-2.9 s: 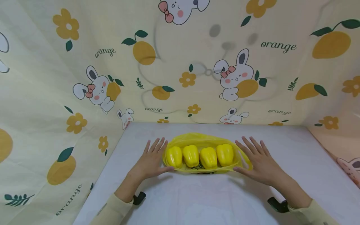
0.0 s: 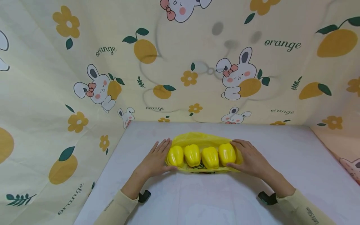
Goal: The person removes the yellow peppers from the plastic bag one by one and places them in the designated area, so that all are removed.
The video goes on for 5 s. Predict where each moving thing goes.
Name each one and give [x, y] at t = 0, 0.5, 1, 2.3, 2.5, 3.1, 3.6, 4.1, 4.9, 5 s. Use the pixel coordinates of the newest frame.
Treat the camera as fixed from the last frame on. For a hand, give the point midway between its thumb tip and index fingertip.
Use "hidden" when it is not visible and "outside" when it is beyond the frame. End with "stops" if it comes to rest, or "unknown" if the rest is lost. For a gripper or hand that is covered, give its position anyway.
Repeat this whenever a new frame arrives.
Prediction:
yellow bell pepper: [227, 154] [228, 152] [234, 148] [255, 144] [257, 144] [259, 149] [256, 152] [254, 153] stops
right hand: [232, 154] [233, 152] [238, 149] [259, 145] [261, 146] [263, 149] [260, 152] stops

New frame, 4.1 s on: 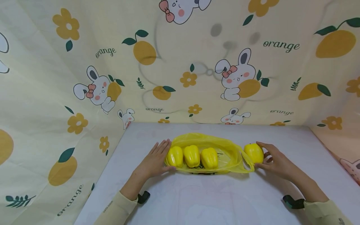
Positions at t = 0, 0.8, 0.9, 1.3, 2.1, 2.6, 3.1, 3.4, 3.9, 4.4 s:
right hand: [258, 155] [259, 153] [259, 153] [255, 150] [237, 153] [228, 154] [220, 156] [217, 156] [216, 157] [215, 158]

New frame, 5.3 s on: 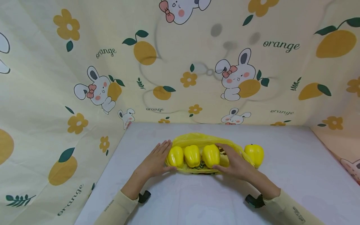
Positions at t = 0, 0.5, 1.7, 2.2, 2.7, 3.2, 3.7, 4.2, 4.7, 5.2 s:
yellow bell pepper: [212, 156] [219, 152] [247, 147] [258, 146] [269, 146] [275, 149] [275, 153] [273, 155] stops
right hand: [217, 155] [226, 153] [253, 148] [265, 148] [274, 148] [281, 150] [279, 154] [277, 156] stops

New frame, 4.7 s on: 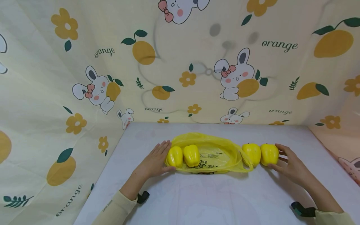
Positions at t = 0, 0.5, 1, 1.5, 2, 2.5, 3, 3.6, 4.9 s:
right hand: [273, 155] [274, 154] [271, 149] [259, 146] [246, 146] [232, 150] [217, 152] [204, 152] [197, 154]

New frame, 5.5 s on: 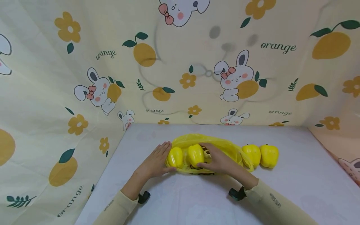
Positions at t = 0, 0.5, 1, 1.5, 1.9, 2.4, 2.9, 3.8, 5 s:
yellow bell pepper: [196, 155] [204, 152] [214, 148] [224, 145] [232, 144] [248, 143] [258, 142] [279, 142] [292, 149]
right hand: [201, 154] [210, 151] [220, 148] [230, 146] [239, 144] [254, 143] [264, 142] [285, 142] [299, 148]

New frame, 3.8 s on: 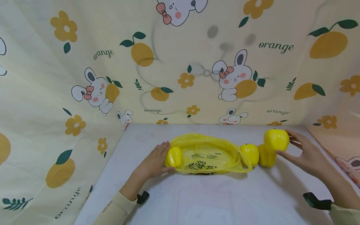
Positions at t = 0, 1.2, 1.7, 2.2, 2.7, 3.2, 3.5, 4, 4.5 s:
yellow bell pepper: [277, 141] [290, 148] [289, 154] stops
right hand: [283, 141] [297, 147] [296, 154] [294, 155] [293, 156] [294, 155] [294, 155] [292, 152] [286, 149]

